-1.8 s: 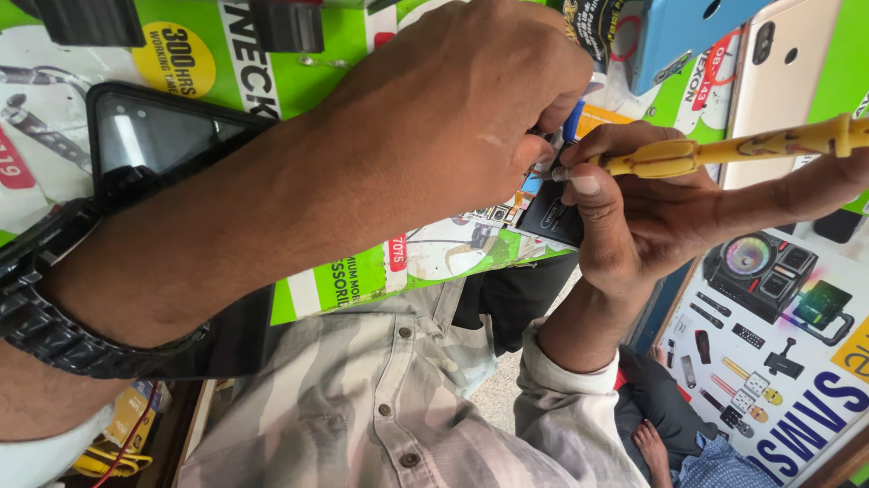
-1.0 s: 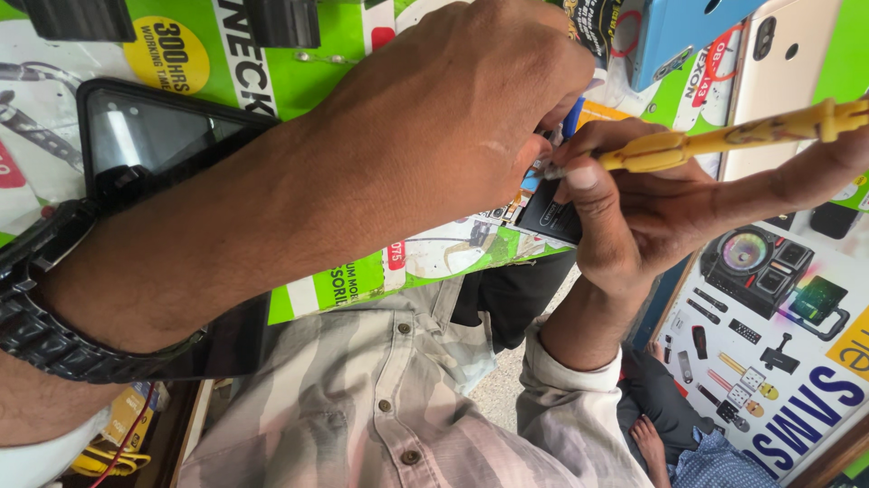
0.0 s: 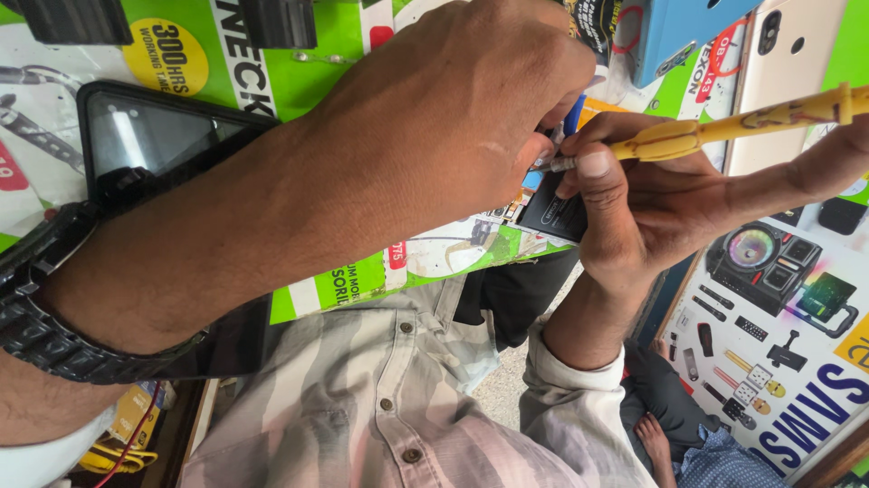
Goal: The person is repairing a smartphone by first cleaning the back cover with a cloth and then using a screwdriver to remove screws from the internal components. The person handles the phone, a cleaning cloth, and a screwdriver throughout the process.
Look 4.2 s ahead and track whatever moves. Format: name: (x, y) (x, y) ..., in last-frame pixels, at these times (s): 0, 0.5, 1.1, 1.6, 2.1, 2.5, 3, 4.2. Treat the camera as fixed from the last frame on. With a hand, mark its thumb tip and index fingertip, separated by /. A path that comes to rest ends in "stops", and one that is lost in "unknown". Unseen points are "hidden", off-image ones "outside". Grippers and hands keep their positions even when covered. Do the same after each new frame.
yellow screwdriver: (695, 134) (779, 226) (675, 237) (667, 233) (667, 232) (668, 230) (664, 228) (655, 230)
left hand: (541, 155)/(534, 112) (537, 154)/(532, 120) (553, 165)/(540, 116) (551, 155)/(550, 103) (552, 152)/(546, 107) (550, 152)/(540, 111) (547, 153)/(541, 108) (541, 150)/(534, 113)
right hand: (592, 168)/(841, 169) (706, 202)/outside (606, 213)/(651, 217) (603, 205)/(645, 210) (605, 200)/(644, 209) (602, 196)/(639, 209) (598, 196)/(636, 206) (592, 197)/(630, 208)

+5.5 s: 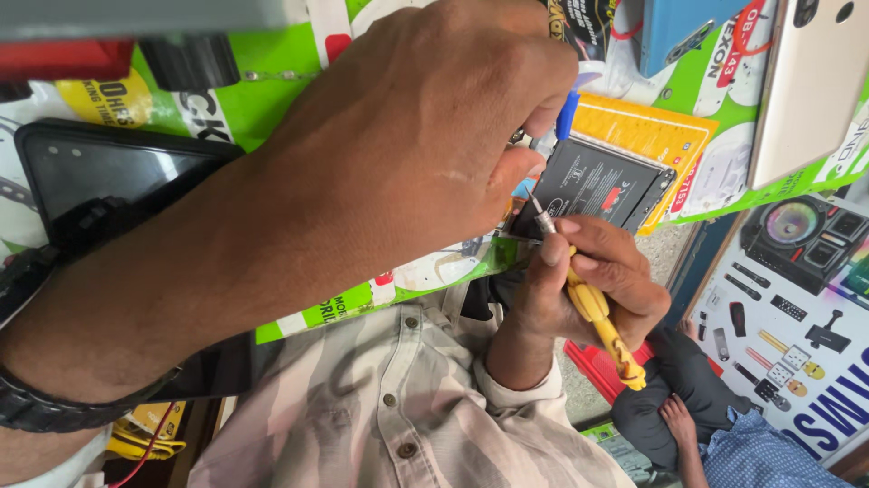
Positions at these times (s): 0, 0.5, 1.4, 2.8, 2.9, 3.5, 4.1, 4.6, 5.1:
left hand: (531, 163)/(512, 133) (531, 159)/(515, 125) (520, 147)/(514, 109) (523, 158)/(512, 109) (524, 156)/(513, 108) (532, 153)/(516, 106) (528, 149)/(521, 104) (528, 144)/(523, 97) (523, 143)/(516, 100)

